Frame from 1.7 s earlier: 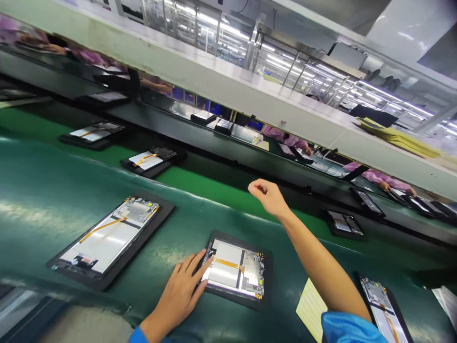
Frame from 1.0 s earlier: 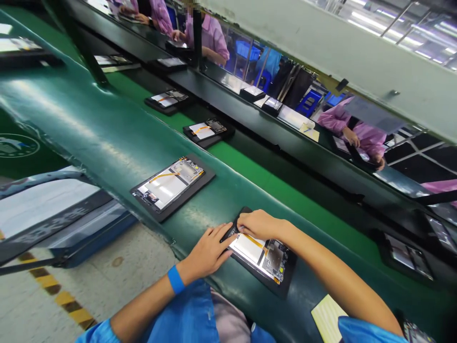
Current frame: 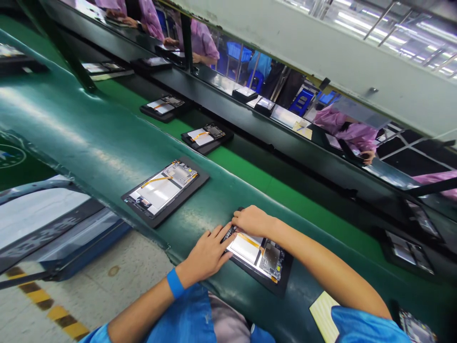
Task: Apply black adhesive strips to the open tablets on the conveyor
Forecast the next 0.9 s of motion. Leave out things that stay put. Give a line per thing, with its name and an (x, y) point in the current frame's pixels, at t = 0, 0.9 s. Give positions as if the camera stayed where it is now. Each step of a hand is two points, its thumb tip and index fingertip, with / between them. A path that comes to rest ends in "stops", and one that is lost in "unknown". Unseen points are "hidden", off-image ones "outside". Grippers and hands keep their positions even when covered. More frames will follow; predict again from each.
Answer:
open tablet on black foam pad: (258, 251) (262, 230)
left hand: (230, 251)/(237, 234) (225, 246)/(230, 224)
right hand: (236, 227)/(236, 224) (254, 251)/(250, 234)

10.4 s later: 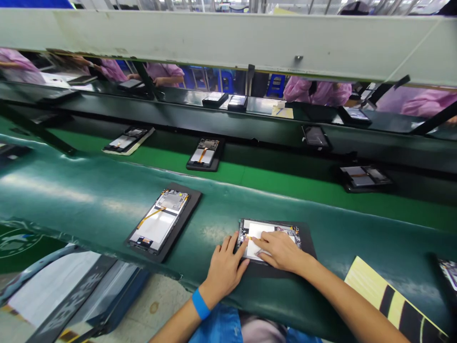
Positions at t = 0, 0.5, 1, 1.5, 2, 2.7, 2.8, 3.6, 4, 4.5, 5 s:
metal tweezers: (260, 252) (258, 252) (268, 233) (277, 213) (409, 120) (411, 114) (409, 116) (270, 221) (267, 225) (272, 231) (271, 234)
small piece of black tape: (404, 81) (404, 81) (404, 81) (404, 81) (404, 81) (403, 85) (390, 93) (250, 221) (249, 224) (241, 236) (244, 239)
left hand: (244, 258)/(248, 238) (246, 258)/(250, 238) (247, 258)/(250, 238) (242, 255)/(246, 238) (238, 252)/(244, 236) (238, 252)/(245, 236) (238, 253)/(244, 236) (246, 224)/(248, 225) (247, 224)/(246, 230) (239, 237)/(239, 242) (241, 238)/(242, 242)
right hand: (259, 254)/(252, 241) (260, 253)/(253, 242) (249, 235)/(251, 237) (266, 213)/(268, 211) (400, 101)/(373, 112) (390, 88)/(380, 112) (381, 94)/(372, 116) (252, 222)/(252, 225) (251, 227)/(249, 229) (262, 228)/(258, 233) (262, 230)/(259, 234)

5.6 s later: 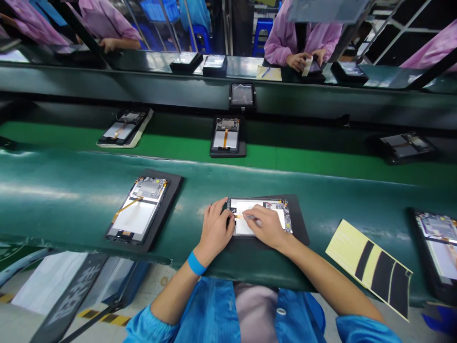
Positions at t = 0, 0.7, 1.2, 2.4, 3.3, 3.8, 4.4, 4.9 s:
open tablet on black foam pad: (260, 218) (260, 218) (260, 218) (259, 217) (360, 150) stops
open tablet on black foam pad: (227, 134) (227, 134) (227, 134) (227, 134) (227, 134) (276, 138) (259, 186) (259, 225)
metal tweezers: (253, 219) (244, 227) (239, 233) (260, 245) (283, 157) (280, 149) (264, 222) (261, 238)
left hand: (230, 217)/(232, 219) (229, 216)/(233, 219) (222, 211)/(225, 206) (220, 226)/(222, 208) (238, 172)/(233, 161) (245, 161)/(241, 154) (230, 185)/(229, 177) (229, 201)/(231, 195)
right hand: (247, 217)/(241, 217) (239, 235)/(235, 221) (238, 235)/(234, 220) (258, 250)/(255, 224) (278, 158)/(282, 154) (271, 146)/(271, 154) (250, 224)/(253, 231) (252, 236)/(245, 227)

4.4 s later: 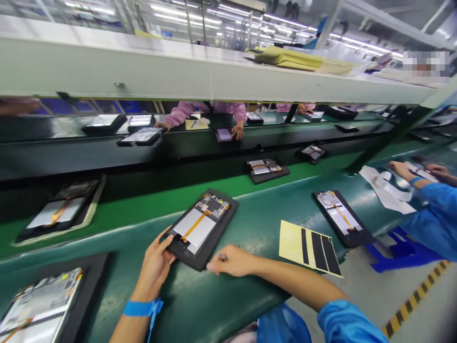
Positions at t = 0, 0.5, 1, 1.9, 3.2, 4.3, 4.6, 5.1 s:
open tablet on black foam pad: (200, 225) (213, 264) stops
metal tweezers: (221, 258) (222, 278) (209, 282) (209, 289) (212, 291) hidden hidden hidden
left hand: (176, 236)/(175, 228) (180, 255)/(182, 246) (187, 269)/(185, 271) (193, 292)/(194, 271) (195, 292)/(195, 269) (194, 294)/(193, 272) (198, 294)/(196, 271) (202, 293)/(199, 269)
right hand: (207, 269)/(213, 274) (211, 281)/(203, 275) (207, 282)/(200, 262) (206, 290)/(198, 267) (211, 288)/(200, 270) (207, 296)/(197, 272) (203, 285)/(195, 273) (195, 272)/(201, 278)

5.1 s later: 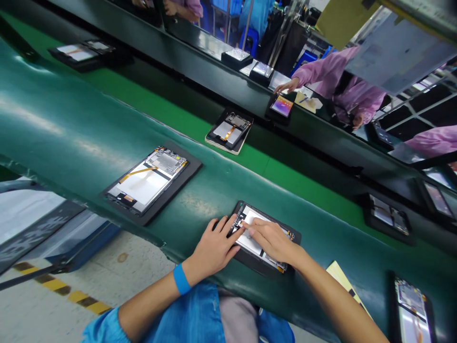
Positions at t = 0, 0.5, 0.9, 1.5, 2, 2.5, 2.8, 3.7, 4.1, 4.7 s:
yellow sheet of black adhesive strips: (347, 289) (347, 289) (347, 289) (347, 289) (347, 289) (347, 289) (367, 323) (359, 318) (346, 294) (343, 289)
metal tweezers: hidden (250, 217) (256, 217) (265, 218) (274, 219) (350, 301) (331, 311) (345, 289) (337, 271) (329, 259)
left hand: (238, 245)/(245, 227) (239, 245)/(245, 226) (240, 245)/(244, 227) (240, 245)/(245, 227) (237, 251)/(243, 230) (249, 259)/(262, 244) (283, 295)/(300, 283) (324, 298)/(330, 280) (311, 276)/(318, 259) (313, 279)/(320, 260)
right hand: (249, 230)/(244, 236) (243, 217)/(247, 220) (243, 218)/(247, 221) (244, 219)/(249, 221) (264, 220)/(266, 220) (345, 291)/(342, 281) (329, 306)/(331, 293) (345, 286)/(338, 279) (336, 266)/(330, 262) (329, 259)/(323, 255)

